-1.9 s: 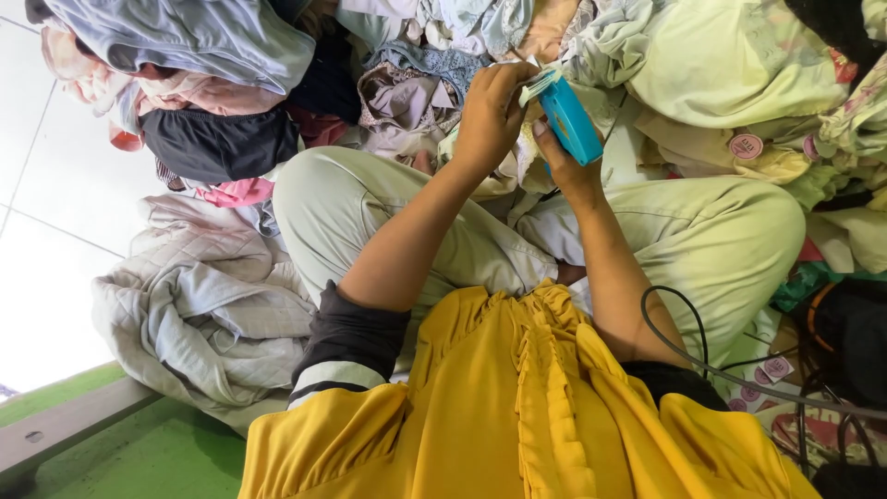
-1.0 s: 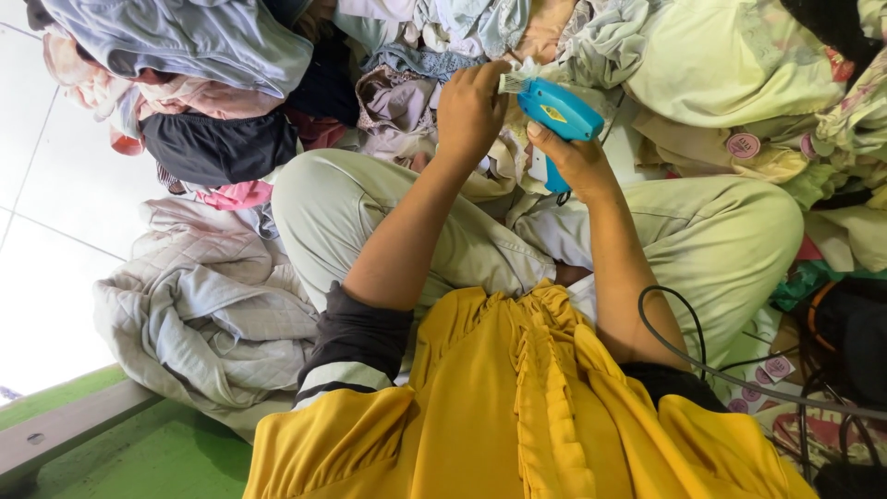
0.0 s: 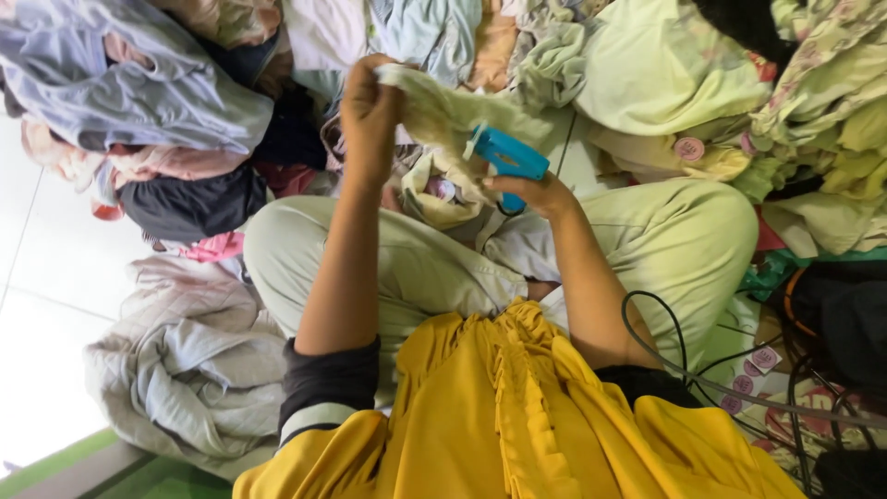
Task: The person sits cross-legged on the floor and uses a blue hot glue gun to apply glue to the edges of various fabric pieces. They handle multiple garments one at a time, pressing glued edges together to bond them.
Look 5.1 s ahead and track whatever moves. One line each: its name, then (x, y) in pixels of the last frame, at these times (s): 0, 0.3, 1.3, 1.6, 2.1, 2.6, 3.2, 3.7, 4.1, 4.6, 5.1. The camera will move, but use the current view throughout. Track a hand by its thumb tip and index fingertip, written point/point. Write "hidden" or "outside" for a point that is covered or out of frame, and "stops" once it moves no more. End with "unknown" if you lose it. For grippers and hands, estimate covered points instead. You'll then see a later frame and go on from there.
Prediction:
blue tagging gun: (510, 157) (537, 143) (603, 159) (589, 149) (588, 135) (644, 130) (565, 151) (641, 115) (588, 137) (645, 122) (672, 117)
cream lace underwear: (446, 114) (437, 162) (819, 40) stops
pale mint green underwear: (427, 35) (427, 35) (427, 35) outside (543, 6) (577, 164) (550, 217) (553, 150) (554, 164) (588, 164) (569, 154)
left hand: (397, 88)/(402, 73) (345, 124)/(358, 122) (488, 54)/(501, 27) (474, 65)/(447, 63) (490, 22)/(481, 47) (502, 87)/(501, 116) (495, 187)/(488, 164) (435, 89)/(437, 103) (494, 116)/(496, 126) (518, 149)/(507, 111) (450, 98)/(448, 99)
right hand: (487, 181)/(484, 166) (502, 164)/(497, 147) (569, 160)/(598, 147) (554, 155)/(578, 148) (580, 141)/(553, 140) (642, 130)/(611, 124) (545, 174)/(556, 161) (599, 127)/(623, 100) (549, 155)/(532, 139) (603, 155)/(598, 127) (619, 130)/(626, 118)

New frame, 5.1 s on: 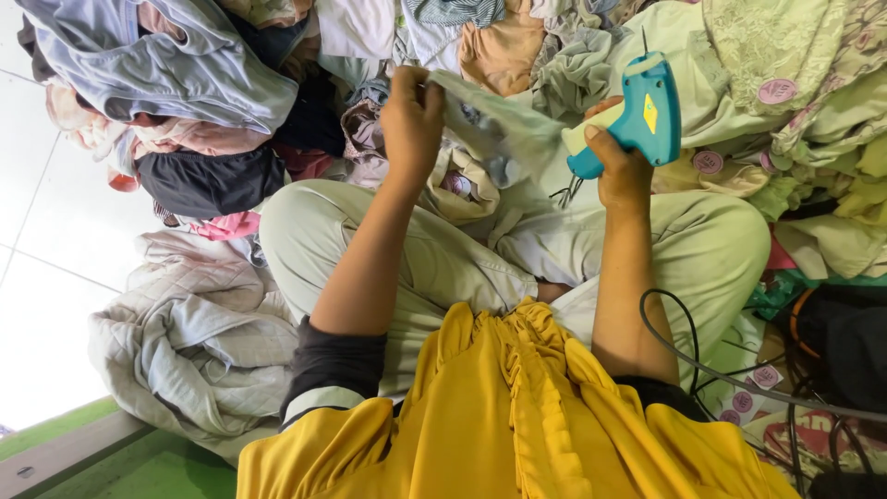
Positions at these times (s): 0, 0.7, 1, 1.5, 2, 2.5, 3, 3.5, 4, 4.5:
blue tagging gun: (643, 116) (568, 135) (611, 122) (587, 116) (536, 144) (683, 107) (698, 116) (612, 110) (542, 142) (500, 162)
pale mint green underwear: (506, 128) (478, 112) (497, 111) (493, 115) (505, 160) (525, 131) (527, 134) (525, 137) (504, 119) (522, 121)
left hand: (432, 86)/(430, 86) (418, 80)/(419, 80) (398, 89)/(388, 92) (411, 108)/(421, 93) (488, 132)/(503, 115) (432, 111)/(432, 70) (439, 150)/(453, 131) (465, 118)/(468, 120) (461, 110)/(455, 120) (456, 117)/(453, 116)
right hand: (592, 126)/(600, 114) (528, 150)/(536, 136) (569, 128)/(581, 113) (558, 130)/(579, 109) (503, 177)/(513, 136) (632, 121)/(634, 96) (651, 91)/(681, 85) (601, 129)/(605, 112) (523, 167)/(520, 147) (501, 177)/(500, 149)

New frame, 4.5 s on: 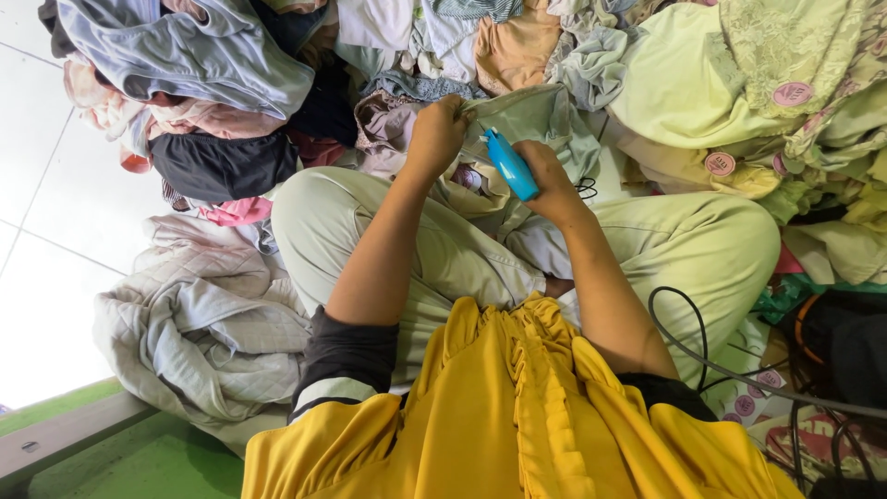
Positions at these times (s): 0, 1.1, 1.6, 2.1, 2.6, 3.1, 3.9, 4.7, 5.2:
blue tagging gun: (510, 165) (506, 166) (514, 167) (538, 159) (531, 161) (530, 161) (521, 168) (513, 172) (513, 172)
pale mint green underwear: (534, 125) (537, 120) (545, 118) (516, 132) (512, 131) (514, 130) (534, 125) stops
left hand: (467, 119)/(464, 118) (473, 126)/(470, 120) (483, 129)/(497, 113) (472, 153)/(475, 160) (466, 173)/(473, 179) (468, 175)/(470, 178) (464, 118)/(465, 115) (479, 118)/(488, 111) (476, 121)/(486, 116)
right hand: (510, 180)/(510, 152) (507, 173)/(511, 150) (507, 162)/(520, 145) (518, 154)/(549, 134) (520, 150)/(539, 137) (524, 151)/(538, 139) (515, 161)/(525, 148) (506, 172)/(514, 154) (507, 174)/(514, 155)

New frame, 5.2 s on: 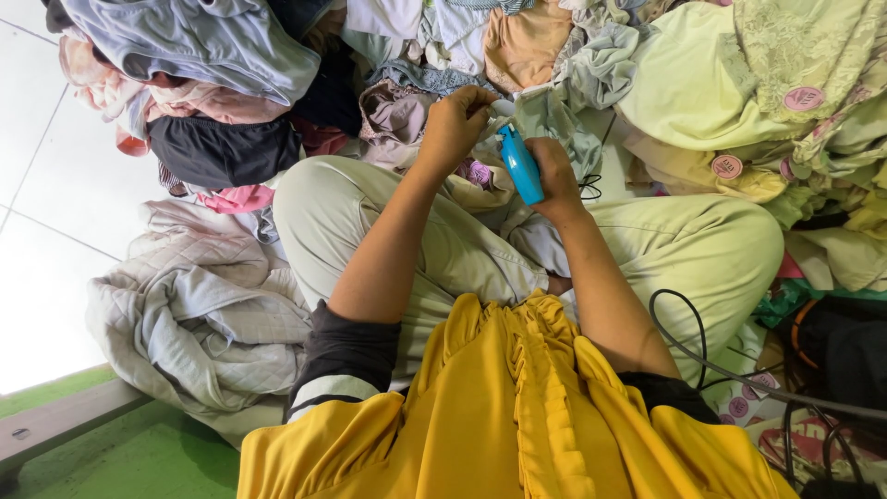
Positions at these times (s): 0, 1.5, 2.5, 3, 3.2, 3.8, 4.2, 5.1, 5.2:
blue tagging gun: (520, 165) (552, 143) (546, 142) (546, 147) (546, 149) (545, 143) (550, 137) (600, 120) (596, 123)
pale mint green underwear: (549, 119) (564, 125) (568, 128) (569, 130) (569, 130) (569, 129) (508, 119) stops
small round paper tag: (502, 107) (518, 108) hidden hidden hidden hidden hidden (458, 76) (467, 81)
left hand: (485, 112)/(495, 107) (507, 128)/(524, 101) (495, 121)/(512, 97) (502, 125)/(510, 110) (507, 125)/(513, 110) (506, 113)/(505, 89) (470, 92)/(468, 86) (457, 81)/(466, 79) (469, 87)/(475, 91)
right hand: (514, 168)/(522, 148) (519, 152)/(524, 149) (508, 150)/(510, 149) (518, 149)/(522, 153) (521, 148)/(525, 155) (510, 150)/(512, 161) (510, 152)/(515, 159) (569, 127)/(568, 128) (565, 130)/(559, 145)

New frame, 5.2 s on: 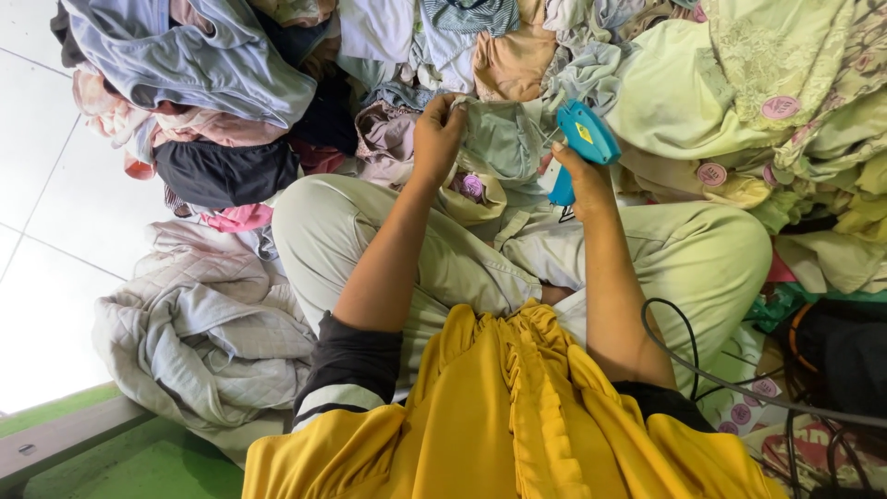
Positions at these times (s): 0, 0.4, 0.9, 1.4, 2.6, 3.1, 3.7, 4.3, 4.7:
blue tagging gun: (583, 137) (582, 141) (565, 151) (570, 149) (561, 152) (565, 148) (595, 140) (582, 143) (545, 164)
pale mint green underwear: (506, 136) (518, 141) (517, 146) (518, 146) (514, 148) (516, 148) (533, 161) (514, 154) (512, 140)
left hand: (461, 107)/(466, 110) (493, 134)/(488, 133) (513, 156)/(509, 160) (518, 158)/(510, 165) (514, 157)/(507, 167) (517, 158)/(507, 167) (497, 151)/(500, 159) (486, 129)/(499, 137) (476, 119)/(487, 124)
right hand: (554, 144)/(549, 159) (546, 151)/(552, 148) (521, 176)/(531, 162) (527, 162)/(534, 152) (528, 159)/(532, 148) (533, 156)/(538, 146) (572, 158)/(575, 141) (549, 145)/(541, 146) (511, 183)/(511, 164)

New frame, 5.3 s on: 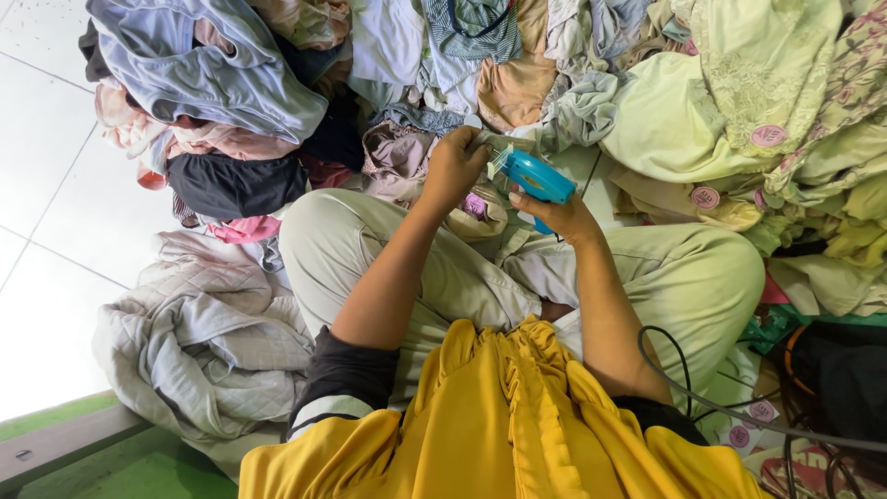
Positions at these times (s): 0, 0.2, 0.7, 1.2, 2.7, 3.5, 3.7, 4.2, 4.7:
blue tagging gun: (538, 179) (534, 178) (526, 184) (532, 186) (520, 198) (537, 173) stops
pale mint green underwear: (513, 150) (519, 148) (544, 163) (549, 167) (494, 173) (516, 160) stops
small round paper tag: (473, 122) (473, 122) hidden hidden hidden (511, 117) stops
left hand: (488, 150)/(484, 141) (483, 150)/(483, 139) (482, 139)/(494, 135) (499, 146)/(510, 143) (462, 138)/(456, 129) (507, 122)/(511, 103) (507, 121)/(510, 110) stops
right hand: (511, 204)/(513, 185) (511, 202)/(513, 184) (516, 202)/(509, 176) (508, 194)/(510, 176) (505, 193)/(519, 175) (517, 177)/(526, 162) stops

